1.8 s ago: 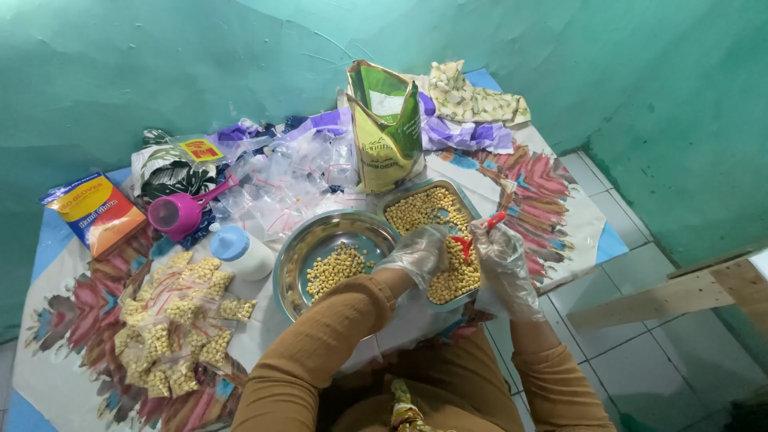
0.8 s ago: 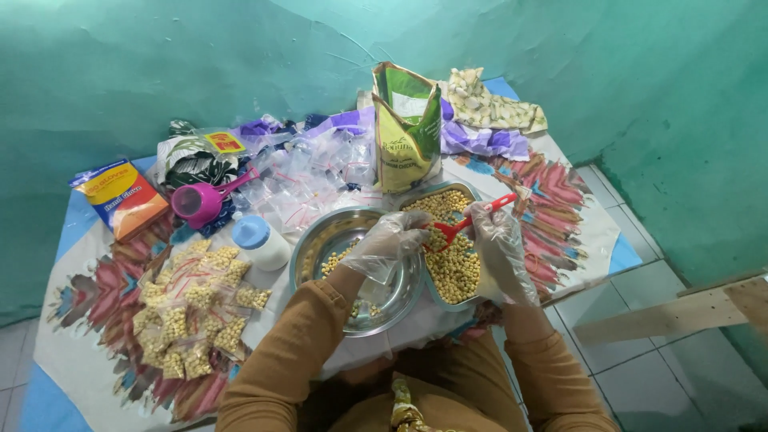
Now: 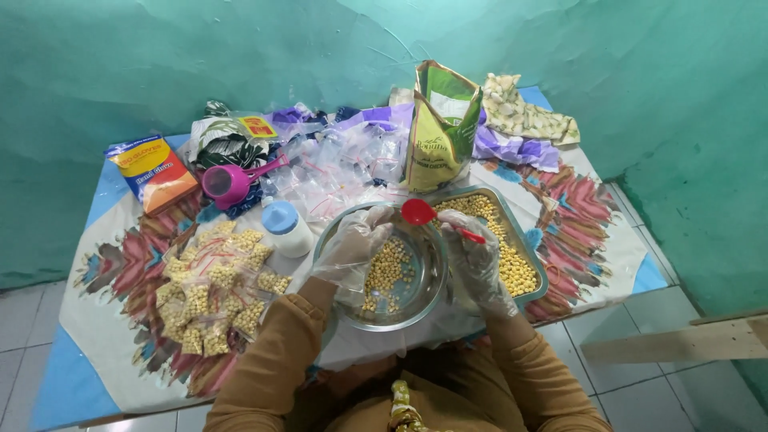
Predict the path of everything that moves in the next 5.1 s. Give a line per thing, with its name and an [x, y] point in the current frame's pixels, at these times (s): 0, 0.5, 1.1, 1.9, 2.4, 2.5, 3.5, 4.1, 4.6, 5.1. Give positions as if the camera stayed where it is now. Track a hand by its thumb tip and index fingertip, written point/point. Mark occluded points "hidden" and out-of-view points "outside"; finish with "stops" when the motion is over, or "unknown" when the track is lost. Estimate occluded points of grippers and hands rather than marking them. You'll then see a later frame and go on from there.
red plastic spoon: [442, 223] [519, 230] [532, 245] [527, 228] [393, 250] [391, 254] [494, 232] [479, 236] stops
white bottle with blue cap: [287, 228] [287, 228] [287, 228] [287, 228] [287, 228] [287, 228] [287, 228] [287, 228] [288, 223] [307, 219]
left hand: [396, 227]/[396, 212] [470, 246]/[474, 233] [489, 241]/[488, 232] [471, 236]/[480, 224] [370, 239]/[373, 223] [368, 238]/[372, 222] [492, 235]/[494, 226] [398, 220]/[384, 208] [316, 226]/[260, 193] [331, 225]/[293, 200]
right hand: [441, 223]/[436, 215] [509, 228]/[513, 218] [540, 232]/[523, 238] [533, 212]/[519, 223] [390, 259]/[383, 248] [387, 262]/[379, 251] [497, 233]/[489, 219] [417, 231]/[414, 216] [309, 219]/[294, 199] [310, 197]/[302, 199]

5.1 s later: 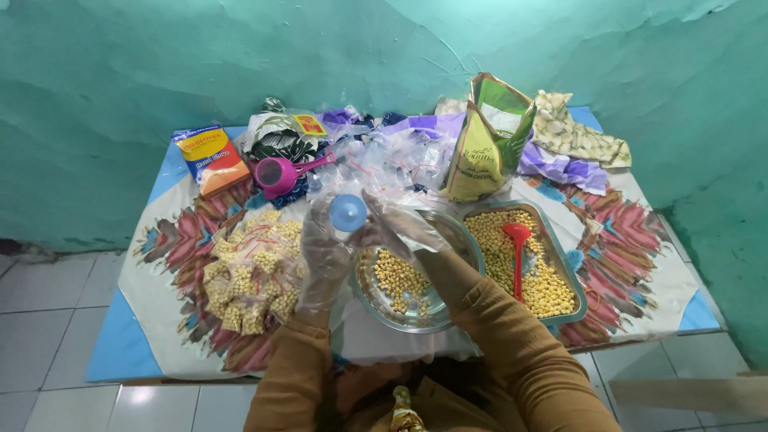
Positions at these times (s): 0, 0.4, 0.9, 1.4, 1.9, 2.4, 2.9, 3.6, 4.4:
white bottle with blue cap: [348, 220] [402, 206] [436, 206] [432, 212] [422, 219] [360, 230] [325, 226] [339, 226] [339, 226]
left hand: [375, 228]/[342, 200] [394, 240]/[385, 211] [383, 251]/[386, 228] [386, 255]/[392, 226] [387, 259]/[386, 228] [384, 244]/[342, 205] [340, 226]/[314, 205] [417, 303]/[412, 245] [403, 252]/[406, 251]
right hand: [357, 199]/[347, 200] [390, 200]/[411, 170] [402, 206]/[451, 166] [393, 221]/[439, 174] [389, 217]/[425, 174] [375, 206]/[370, 200] [339, 221]/[339, 208] [395, 271]/[403, 234] [400, 254]/[411, 248]

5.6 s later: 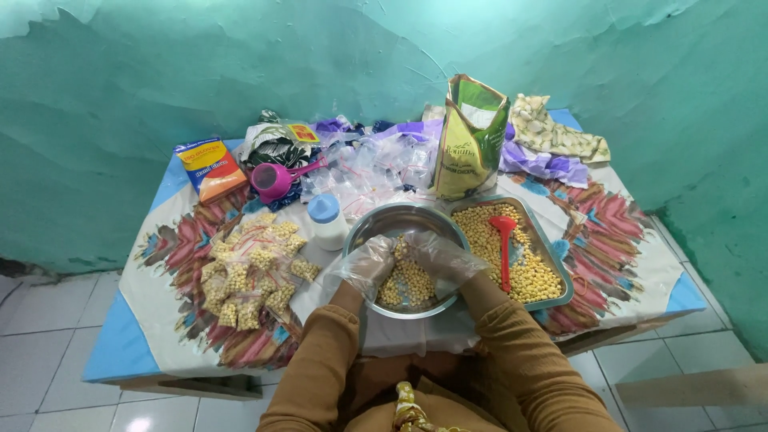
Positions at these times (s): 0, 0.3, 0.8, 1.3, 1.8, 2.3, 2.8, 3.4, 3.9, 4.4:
left hand: [395, 251]/[394, 252] [404, 245]/[396, 253] [404, 288]/[398, 255] [396, 257]/[398, 254] [405, 276]/[393, 248] [395, 286]/[390, 256] [395, 252]/[397, 251] [407, 290]/[399, 243] [408, 275]/[401, 263] [405, 278]/[397, 240]
right hand: [409, 255]/[407, 241] [407, 249]/[408, 241] [422, 303]/[399, 252] [426, 271]/[415, 249] [395, 249]/[396, 239] [422, 288]/[405, 247] [404, 256]/[405, 250] [396, 288]/[405, 242] [400, 264]/[403, 265] [405, 255]/[410, 241]

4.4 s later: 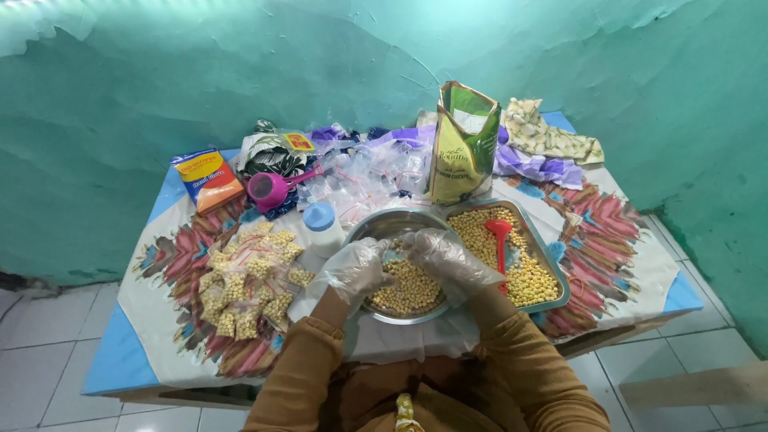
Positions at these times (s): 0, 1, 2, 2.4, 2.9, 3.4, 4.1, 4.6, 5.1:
left hand: [403, 284]/[394, 246] [383, 260]/[386, 254] [397, 267]/[398, 266] [387, 258]/[390, 248] [406, 309]/[384, 260] [394, 270]/[395, 259] [399, 314]/[387, 280] [403, 263]/[405, 266] [403, 281]/[398, 264]
right hand: [402, 261]/[407, 246] [401, 257]/[411, 249] [389, 298]/[394, 272] [393, 273]/[403, 264] [414, 312]/[421, 264] [389, 274]/[404, 257] [413, 319]/[395, 244] [401, 289]/[393, 276] [413, 275]/[398, 264]

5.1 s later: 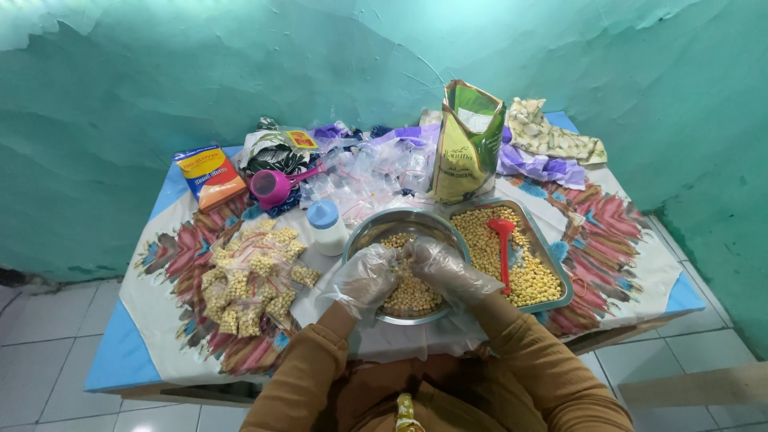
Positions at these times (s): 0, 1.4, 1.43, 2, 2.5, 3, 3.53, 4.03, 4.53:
left hand: [406, 279]/[402, 262] [400, 317]/[391, 244] [399, 319]/[391, 245] [412, 268]/[396, 262] [393, 314]/[382, 249] [390, 272]/[390, 269] [393, 258]/[398, 238] [400, 307]/[397, 265] [388, 274]/[398, 268]
right hand: [417, 273]/[402, 262] [401, 293]/[403, 239] [403, 303]/[399, 238] [395, 300]/[403, 277] [404, 301]/[415, 269] [386, 294]/[397, 268] [411, 268]/[402, 247] [395, 298]/[400, 259] [405, 276]/[407, 277]

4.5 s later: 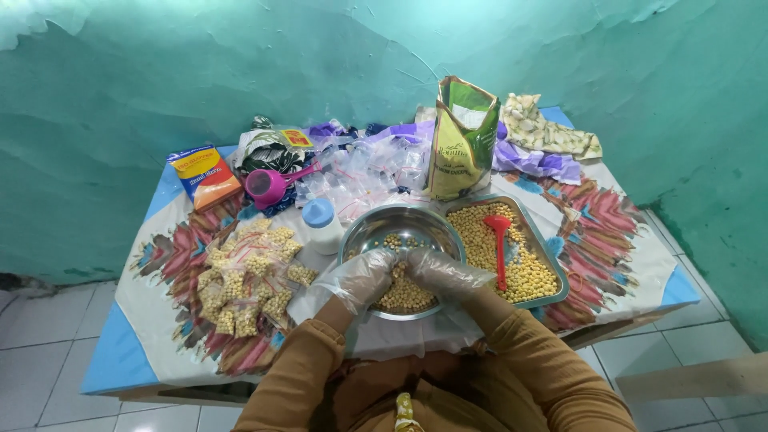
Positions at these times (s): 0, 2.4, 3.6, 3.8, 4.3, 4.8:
small clear plastic bag: hidden hidden [379, 171] [387, 180] [384, 217] [390, 216]
left hand: [385, 273]/[395, 267] [401, 241]/[400, 244] [375, 186]/[378, 192] [383, 191]/[379, 192] [381, 231]/[381, 222] [382, 229]/[381, 218]
right hand: [403, 275]/[405, 276] [397, 251]/[398, 251] [388, 181]/[388, 180] [398, 177]/[397, 169] [394, 232]/[389, 217] [396, 230]/[392, 209]

